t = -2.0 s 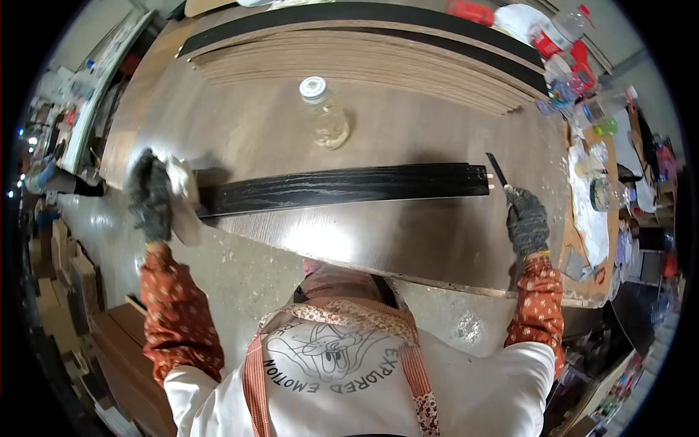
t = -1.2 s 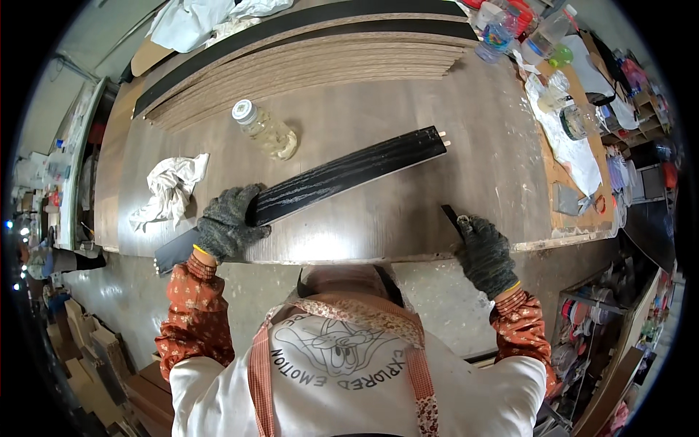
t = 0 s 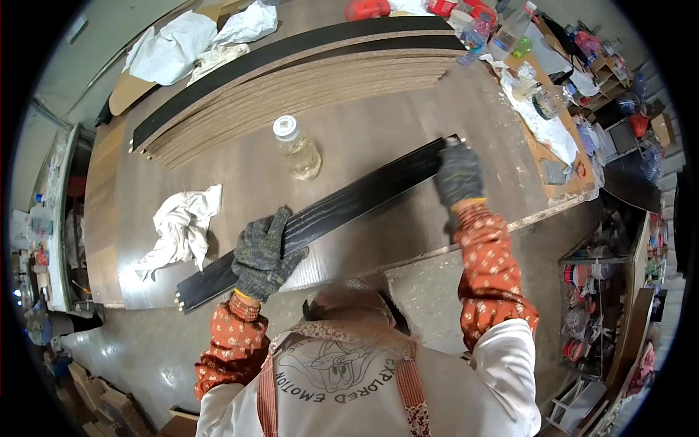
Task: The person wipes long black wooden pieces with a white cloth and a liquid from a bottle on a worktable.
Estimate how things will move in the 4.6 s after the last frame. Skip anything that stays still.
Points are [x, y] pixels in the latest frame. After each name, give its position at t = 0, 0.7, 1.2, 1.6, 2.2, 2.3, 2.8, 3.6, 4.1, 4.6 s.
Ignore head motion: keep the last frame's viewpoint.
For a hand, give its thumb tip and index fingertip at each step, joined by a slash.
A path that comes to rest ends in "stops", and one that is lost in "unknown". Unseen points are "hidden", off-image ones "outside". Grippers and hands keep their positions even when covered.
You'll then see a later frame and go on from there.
small black scraper blade: [449, 145] [446, 143] [435, 146] [324, 205] [309, 207] [225, 250] [221, 252] [195, 271] [325, 196] [468, 132]
long black wooden slat: [328, 216] [325, 222] [325, 221] [314, 226] [318, 219] [325, 214] [305, 220] [315, 218] [313, 219] [331, 207]
long black wooden slat: [323, 204] [319, 211] [319, 210] [309, 213] [319, 204] hidden hidden hidden hidden hidden
left hand: [304, 250]/[286, 208] [298, 257]/[279, 215] [298, 253]/[280, 212] [288, 267]/[260, 222] [240, 278]/[219, 237] [239, 279]/[218, 238] [221, 288]/[193, 253] [220, 285]/[195, 257] [212, 294]/[191, 267] [200, 296]/[180, 269]
right hand: [445, 152]/[444, 146] [442, 155]/[444, 146] [439, 163]/[438, 158] [341, 211]/[338, 198] [334, 215]/[328, 200] [266, 249]/[259, 238] [262, 256]/[250, 240] [235, 270]/[230, 256] [348, 209]/[342, 198] [470, 140]/[471, 141]

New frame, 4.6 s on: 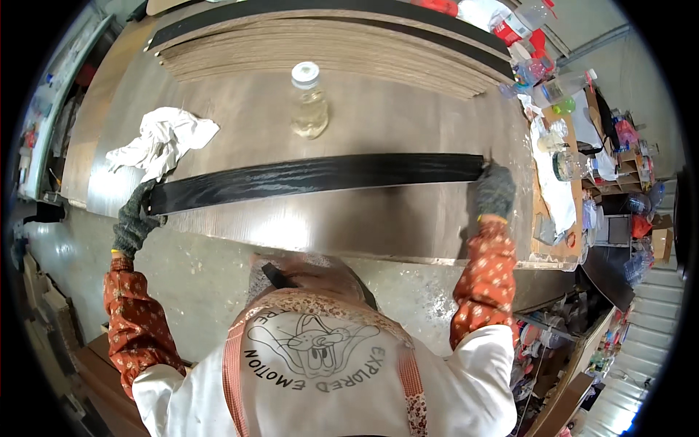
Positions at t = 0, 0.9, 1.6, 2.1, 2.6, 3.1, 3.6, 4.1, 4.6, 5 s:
white wiping cloth: [164, 141] [164, 141] [202, 192] [131, 232] [153, 288] [145, 223] [158, 198] [177, 202] [163, 196] [246, 183]
clear bottle with white cap: [309, 101] [309, 101] [309, 101] [319, 99] [180, 165] [193, 126] [240, 92] stops
small black scraper blade: [488, 160] [439, 165] [496, 138] stops
long black wooden slat: [322, 176] [280, 185] [290, 185] [268, 181] [268, 181] [268, 181] [268, 181] [293, 181] [276, 179] [270, 177]
left hand: [160, 219]/[150, 184] [140, 147]/[134, 123] [256, 180]/[251, 161] [132, 236]/[121, 237] [150, 287]/[137, 289] [149, 225]/[136, 219] [179, 190]/[161, 174] [233, 176]/[221, 156] [218, 161]/[204, 148] [321, 192]/[315, 157]
right hand: [485, 168]/[485, 170] [443, 180]/[443, 163] [312, 171]/[344, 106] [312, 119]/[331, 69] [205, 154]/[181, 154] [213, 143]/[195, 110] [252, 117]/[269, 66] [336, 195]/[312, 150] [340, 185]/[320, 145] [343, 159]/[337, 101]

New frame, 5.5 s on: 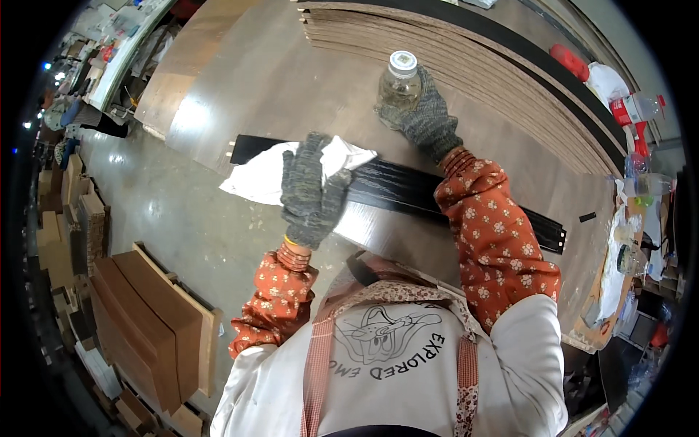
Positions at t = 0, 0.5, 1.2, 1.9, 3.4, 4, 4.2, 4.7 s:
white wiping cloth: [286, 169] [324, 174] [253, 240] [301, 167] [497, 236] [450, 222] [474, 225] [577, 304]
clear bottle with white cap: [400, 90] [511, 174] [397, 158] [533, 147] [542, 154] stops
long black wooden slat: [388, 186] [426, 190] [386, 184] [386, 184] [459, 204] [428, 203] [427, 209] [450, 207]
long black wooden slat: [386, 200] [386, 200] [386, 200] [386, 200] [386, 200] [403, 205] [410, 207] [430, 212]
left hand: [344, 173]/[329, 145] [372, 170]/[382, 140] [245, 238]/[236, 226] [342, 150]/[336, 122] [544, 244]/[546, 197] [407, 208]/[421, 174] [410, 217]/[424, 179] [421, 223]/[435, 171]
right hand: [373, 110]/[399, 64] [517, 177]/[503, 152] [390, 153]/[379, 136] [502, 155]/[513, 120] [537, 240]/[559, 207] [472, 209]/[503, 190] [515, 221]/[528, 208] [593, 317]/[606, 313]

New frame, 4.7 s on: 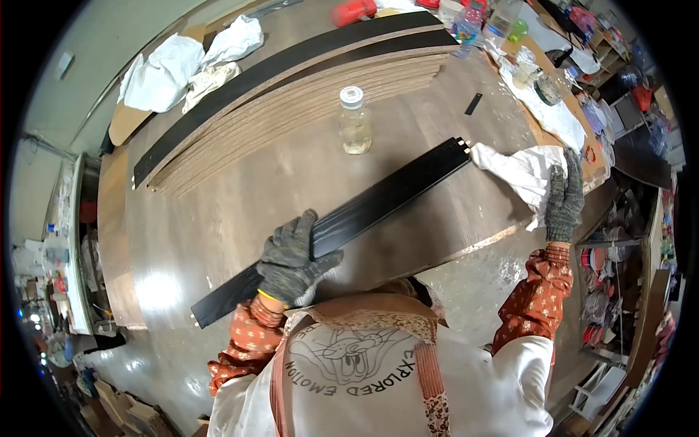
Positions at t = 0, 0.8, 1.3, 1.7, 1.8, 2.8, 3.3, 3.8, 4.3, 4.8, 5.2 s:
white wiping cloth: [530, 175] [475, 218] [490, 212] [481, 214] [479, 215] [418, 179] [408, 178] [434, 173] [490, 161] [314, 269] [211, 312]
clear bottle with white cap: [355, 121] [403, 139] [403, 140] [409, 101] [417, 92] [429, 89] stops
long black wooden slat: [344, 222] [389, 192] [389, 192] [389, 192] [389, 192] [356, 220] [356, 219] [352, 222] [324, 237] [282, 265] [328, 232]
long black wooden slat: [351, 232] [395, 202] stops
left hand: [334, 253]/[308, 211] [384, 152]/[389, 120] [381, 157]/[396, 123] [398, 130]/[393, 91] [410, 119]/[403, 87] [340, 244]/[320, 209] [357, 239]/[336, 200] [364, 232]/[339, 192] [205, 282]/[186, 287] [193, 305]/[193, 299] [192, 307]/[193, 300]
right hand: [554, 168]/[563, 150] [447, 211]/[464, 187] [445, 213]/[458, 190] [448, 214]/[460, 191] [449, 214]/[461, 191] [415, 180]/[425, 155] [422, 162]/[429, 136] [453, 147]/[460, 132] [524, 127]/[525, 103] [342, 232]/[310, 211] [219, 309]/[204, 291]

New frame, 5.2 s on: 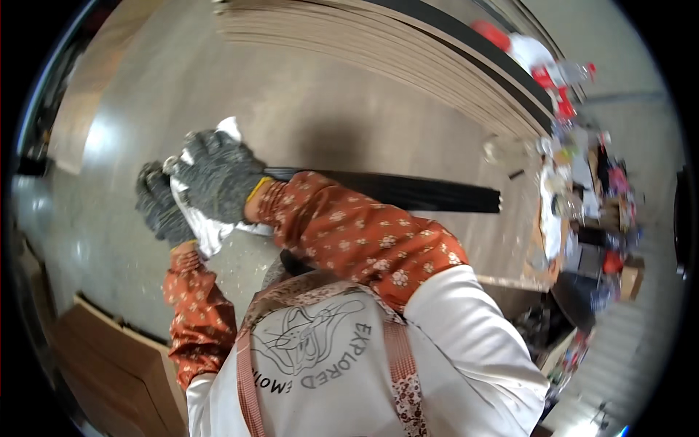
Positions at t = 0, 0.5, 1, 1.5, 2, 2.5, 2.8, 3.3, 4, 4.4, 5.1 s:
white wiping cloth: [208, 197] [457, 224] [541, 236] [541, 236] [512, 223] [537, 226] [489, 193] [518, 220] [517, 208] [496, 201] [431, 179]
long black wooden slat: [355, 188] [334, 190] [359, 187] [364, 185] [370, 192] [358, 193] [363, 192] [379, 190] [383, 192] [337, 195] [308, 179]
left hand: [157, 169]/[161, 161] [146, 166]/[144, 160] [256, 207]/[259, 158] [254, 190]/[251, 160] [280, 209]/[294, 170] [279, 197]/[290, 161] [282, 201]/[288, 165] [290, 204]/[301, 157] [377, 205]/[376, 163] [380, 213]/[377, 162] [390, 196]/[394, 177]
right hand: [193, 190]/[186, 159] [472, 195]/[479, 176] [469, 197]/[488, 164] [429, 201]/[434, 173] [501, 217]/[515, 205] [460, 218]/[467, 193] [459, 188]/[467, 177] [523, 210]/[532, 214] [520, 199]/[521, 191] [504, 187]/[513, 177] [463, 171]/[473, 150]

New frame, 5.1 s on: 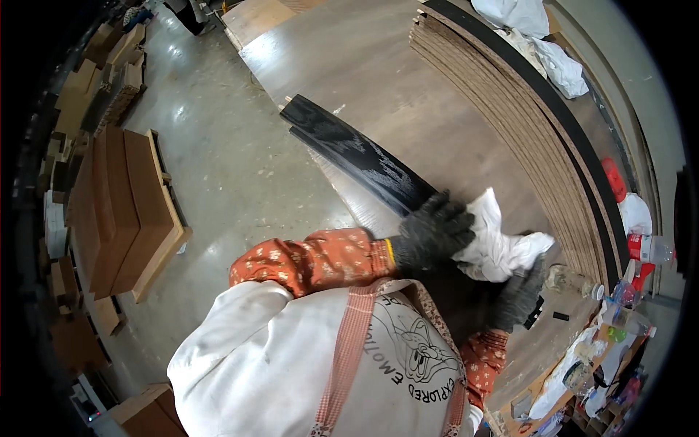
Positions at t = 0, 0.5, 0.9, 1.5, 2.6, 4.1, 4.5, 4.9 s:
white wiping cloth: [494, 246] [277, 78] [307, 45] [323, 58] [323, 58] [323, 58] [323, 58] [311, 55]
long black wooden slat: [399, 189] [393, 186] [413, 201] [436, 234] [437, 251] [436, 224] [424, 223] [445, 219]
long black wooden slat: [390, 203] [390, 203] [390, 203] [394, 238] [433, 230] [493, 226] stops
left hand: [452, 246]/[465, 233] [260, 100]/[248, 93] [311, 52]/[294, 22] [355, 194]/[381, 158] [353, 191]/[380, 157] [439, 166]/[456, 158] [357, 46]/[359, 33] [310, 84]/[311, 66]
right hand: [524, 265]/[542, 254] [510, 263]/[522, 250] [494, 264]/[520, 246] [450, 286]/[481, 261] [513, 324]/[517, 320] [493, 294]/[511, 272] [469, 296]/[488, 261] [480, 285]/[507, 243]

